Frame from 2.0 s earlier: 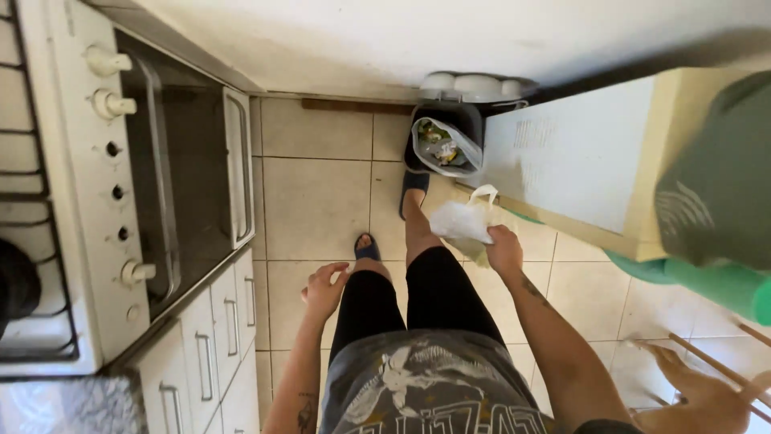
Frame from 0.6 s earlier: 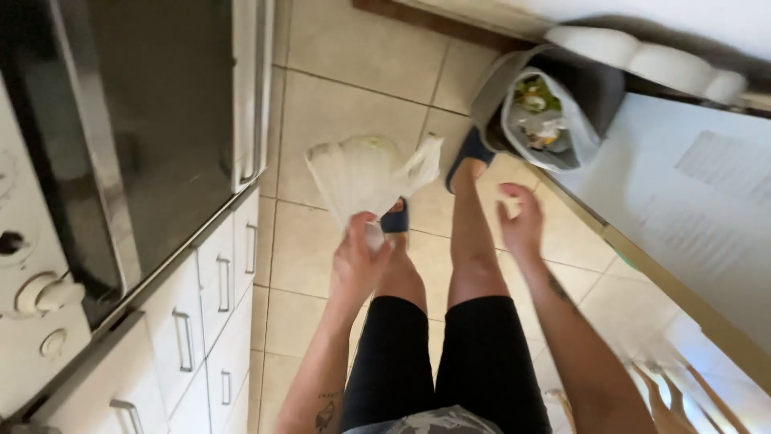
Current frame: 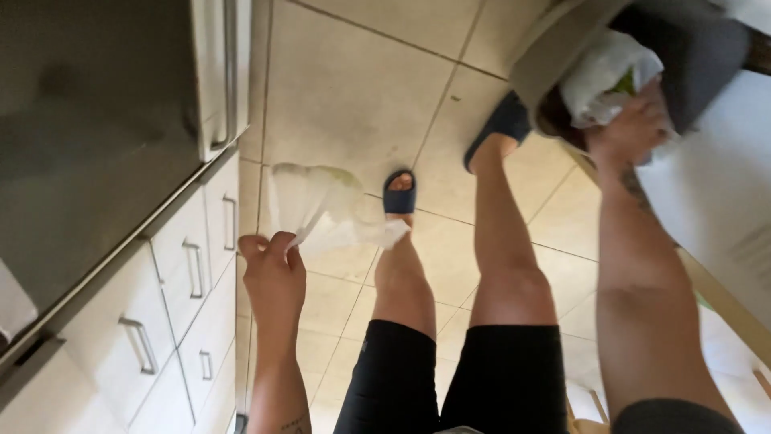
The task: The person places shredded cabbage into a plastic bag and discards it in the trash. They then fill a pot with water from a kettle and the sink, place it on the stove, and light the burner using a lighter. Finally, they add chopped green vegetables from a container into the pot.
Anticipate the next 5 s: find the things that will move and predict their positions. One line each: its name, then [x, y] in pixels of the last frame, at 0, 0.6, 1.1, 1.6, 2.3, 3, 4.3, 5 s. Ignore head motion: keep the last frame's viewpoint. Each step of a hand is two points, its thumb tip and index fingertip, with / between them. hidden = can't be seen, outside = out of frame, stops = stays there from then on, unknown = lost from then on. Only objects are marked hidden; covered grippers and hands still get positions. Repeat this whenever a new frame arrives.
white plastic bag with cabbage scraps: [323, 207] [352, 171] [359, 163] [347, 189] [382, 239] [444, 260] [617, 121] [605, 91]
translucent bin liner with rubbish: [608, 82] [638, 102] [708, 152] outside [381, 323] hidden hidden hidden
left hand: [289, 253]/[295, 242] [291, 259]/[289, 263] [298, 263]/[293, 265] outside outside outside [610, 288]/[600, 211] outside
right hand: [577, 124]/[664, 77] [678, 141]/[687, 138] [762, 197]/outside outside [315, 336]/[299, 321] [517, 223]/[502, 202] [726, 234]/[739, 214] [505, 339]/[499, 305]

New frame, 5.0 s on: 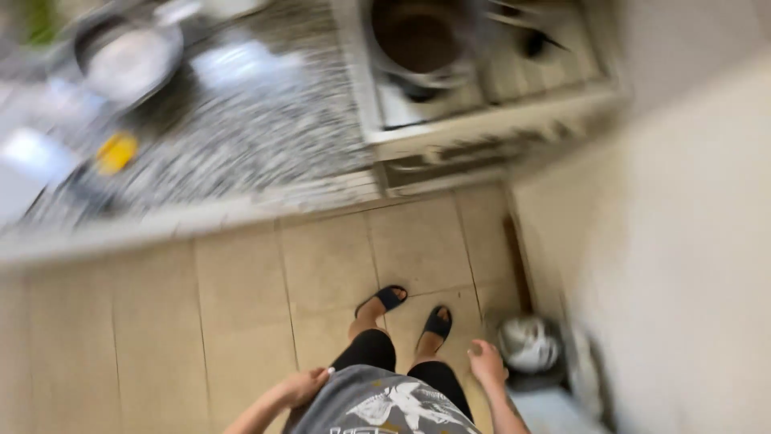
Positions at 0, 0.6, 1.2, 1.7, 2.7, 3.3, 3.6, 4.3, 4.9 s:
round steel bowl: [129, 58] [129, 58] [129, 58] [191, 102] [249, 101] stops
clear container of chopped green vegetables: hidden hidden [108, 37] [108, 37] [160, 130] [207, 121] [184, 95] [46, 2] [45, 11]
purple square lid with garlic cloves: hidden hidden [35, 61] [35, 61] [35, 61] [33, 53] [65, 79] [57, 80] [57, 80]
left hand: [331, 369]/[328, 374] outside [96, 303]/[92, 289] [29, 127]/[24, 121] outside/[12, 108] [26, 68]/[11, 44] [40, 108]/[34, 80] outside outside
right hand: [471, 349]/[475, 341] [350, 288]/[352, 284] [156, 126]/[171, 122] [218, 135]/[233, 121] [56, 101]/[94, 101] [157, 131]/[183, 129] [130, 109]/[151, 107] outside/[13, 19] [109, 138]/[120, 145]

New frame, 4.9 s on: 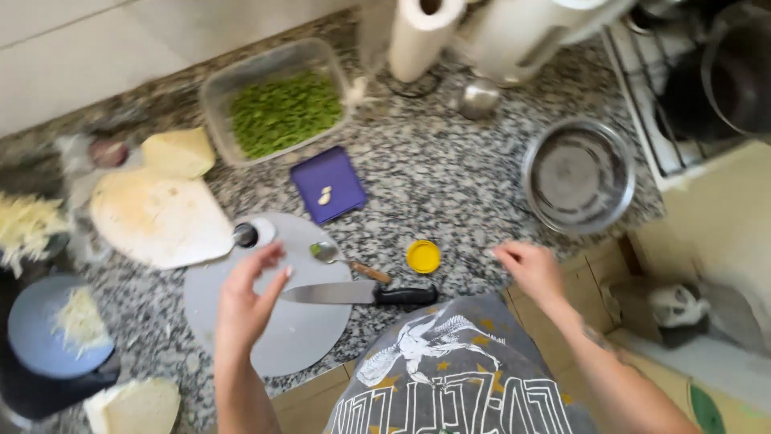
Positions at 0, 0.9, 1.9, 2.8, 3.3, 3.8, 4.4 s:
steel kettle with black handle: hidden outside outside outside outside [578, 48] [456, 173]
left hand: [289, 270]/[279, 240] [654, 264]/[646, 259] outside outside/[767, 137] outside/[767, 175] [713, 236]/[697, 231] [574, 340]/[558, 328]
right hand: [496, 252]/[492, 254] [710, 316]/[712, 312] outside outside outside unknown

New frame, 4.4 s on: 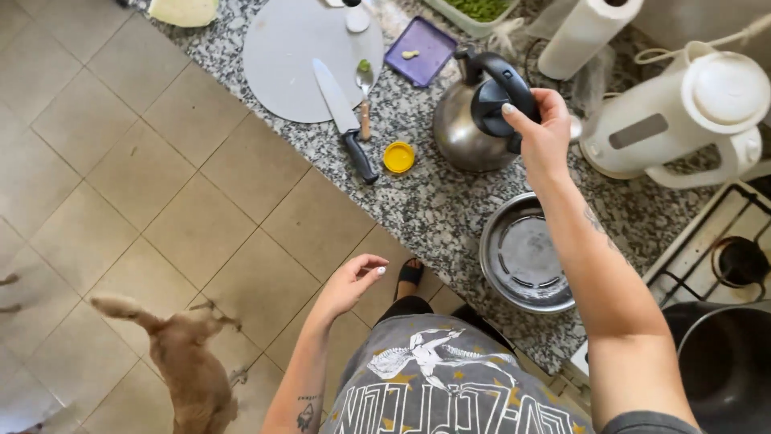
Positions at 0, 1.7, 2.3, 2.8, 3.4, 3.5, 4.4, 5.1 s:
white electric kettle: [675, 118] outside outside outside outside outside outside outside
left hand: [384, 270]/[388, 262] [539, 293]/[546, 293] [552, 315]/[556, 315] [537, 313]/[545, 314] [527, 310]/[533, 308] [524, 307]/[528, 306] [521, 307]/[523, 305] [511, 304]/[517, 302]
right hand: [504, 107]/[524, 93] outside outside outside outside outside outside outside

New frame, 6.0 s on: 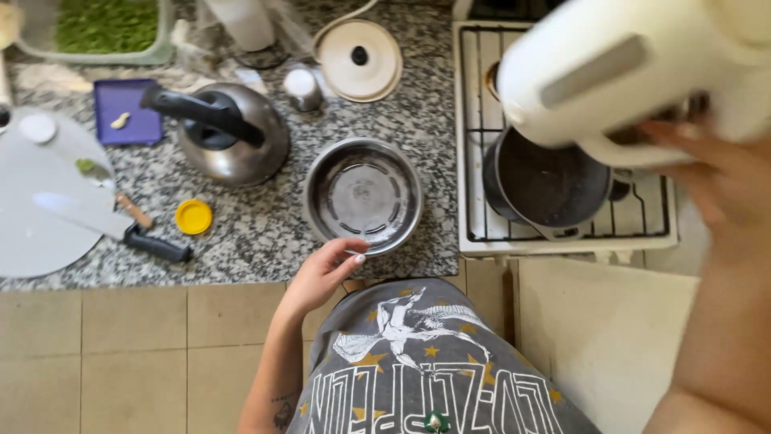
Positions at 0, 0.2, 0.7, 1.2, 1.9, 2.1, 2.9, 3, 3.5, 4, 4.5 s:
white electric kettle: [626, 75] [452, 32] [371, 31] [359, 48] [359, 48] [359, 48] [359, 48] [359, 48] hidden hidden hidden
gray two-handled pot: [551, 178] [551, 178] [551, 178] [551, 178] [555, 169] [553, 173] [127, 365] [42, 388] outside outside outside
left hand: [361, 258]/[367, 246] [335, 276]/[340, 264] [307, 299]/[311, 285] [384, 266]/[393, 258] [512, 135]/[511, 111] [496, 159]/[498, 125] outside/[26, 404] outside outside outside outside
right hand: [633, 101]/[646, 98] [480, 71]/[498, 47] [391, 60]/[405, 43] [485, 100]/[504, 70] [567, 220]/[569, 226] [580, 221]/[585, 223] [232, 321]/[242, 313] [160, 340]/[173, 330] outside outside outside

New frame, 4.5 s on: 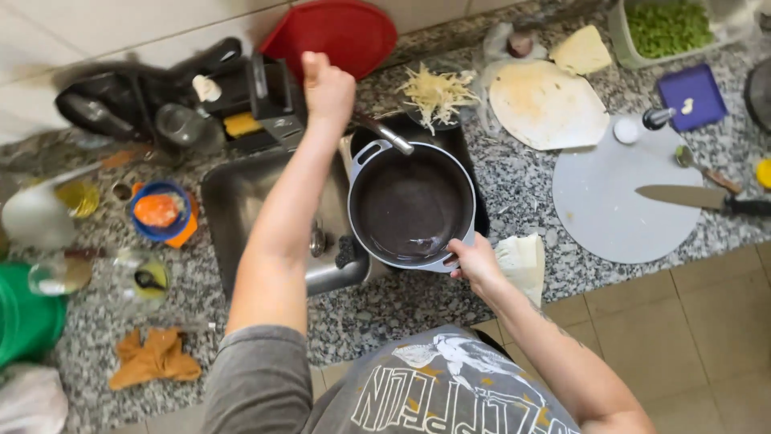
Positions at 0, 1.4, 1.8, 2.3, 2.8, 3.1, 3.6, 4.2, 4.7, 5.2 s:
gray two-handled pot: [412, 205] [385, 210] [379, 214] [382, 214] [384, 214] [384, 212] [385, 213] [383, 217] [389, 217] [406, 249]
chrome faucet lever: [320, 75] [323, 93] [323, 93] [323, 93] [323, 93] [323, 93] [323, 93] [325, 93] [337, 95] [340, 100]
left hand: [330, 86]/[331, 87] [336, 192]/[323, 173] [326, 204]/[320, 185] [329, 201]/[324, 184] [334, 203]/[328, 187] [333, 202]/[326, 184] [334, 203]/[327, 184] [347, 137]/[332, 93] [341, 115]/[342, 76] [351, 242]/[324, 211]
right hand: [450, 250]/[449, 244] [424, 251]/[428, 244] [422, 253]/[425, 248] [422, 251]/[428, 245] [423, 253]/[430, 240] [425, 253]/[429, 239] [425, 255]/[430, 246] [425, 255]/[426, 245] [427, 256]/[430, 243] [450, 284]/[447, 269]

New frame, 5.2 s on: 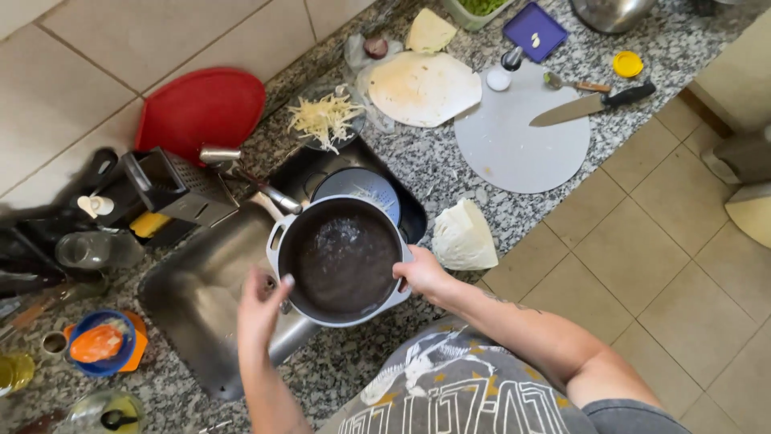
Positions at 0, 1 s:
gray two-handled pot: [342, 260] [720, 168]
left hand: [287, 277]/[254, 261] [655, 189]/[645, 198]
right hand: [397, 274]/[391, 263] outside

